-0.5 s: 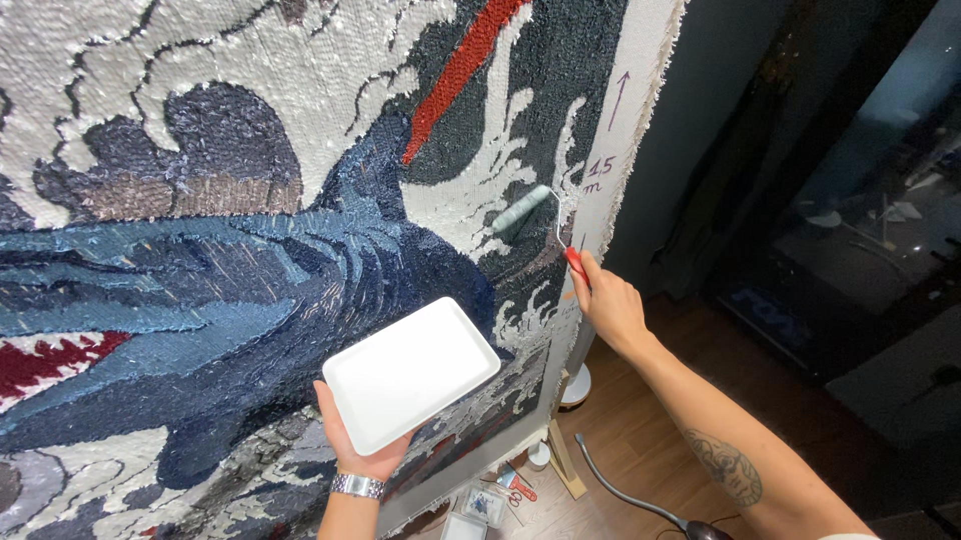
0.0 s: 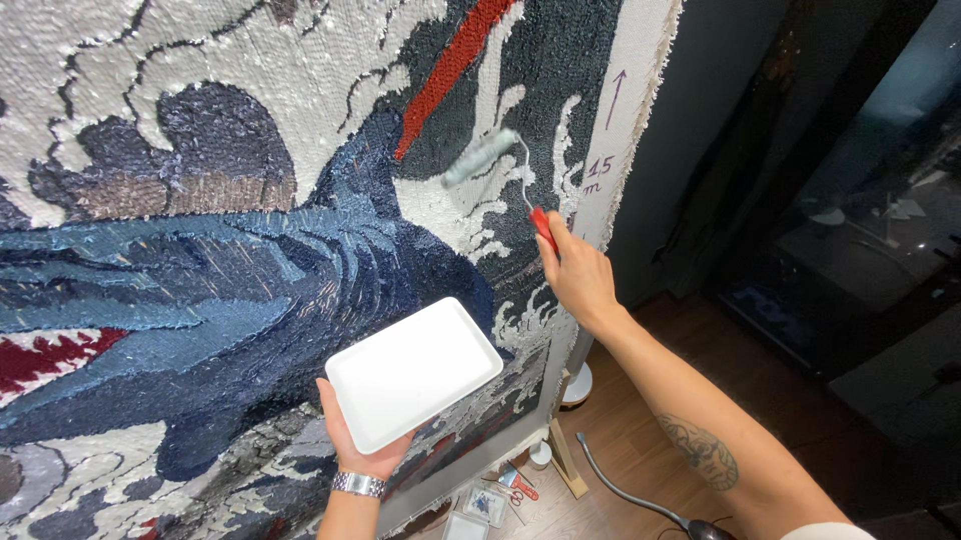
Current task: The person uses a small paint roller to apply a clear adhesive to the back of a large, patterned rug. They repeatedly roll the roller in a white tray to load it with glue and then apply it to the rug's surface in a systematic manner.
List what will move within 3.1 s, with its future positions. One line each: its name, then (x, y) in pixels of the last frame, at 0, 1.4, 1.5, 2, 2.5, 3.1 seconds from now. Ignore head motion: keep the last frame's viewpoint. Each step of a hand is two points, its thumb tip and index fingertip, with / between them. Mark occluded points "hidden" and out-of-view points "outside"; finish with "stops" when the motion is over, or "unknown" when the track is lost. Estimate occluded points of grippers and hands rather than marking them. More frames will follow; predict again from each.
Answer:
small paint roller with red handle: (524, 186) (486, 179) (489, 213) (479, 207) (491, 297) (478, 255)
white rectangular tray: (413, 374) (400, 376) (398, 376) (391, 379) (377, 384) (381, 382)
left hand: (319, 381)/(374, 346) (301, 388)/(357, 348) (300, 390)/(358, 351) (291, 392)/(353, 354) (278, 400)/(336, 360) (282, 396)/(342, 358)
right hand: (539, 242)/(548, 217) (496, 239)/(504, 210) (501, 268)/(508, 242) (490, 262)/(490, 248) (501, 338)/(506, 319) (490, 302)/(488, 286)

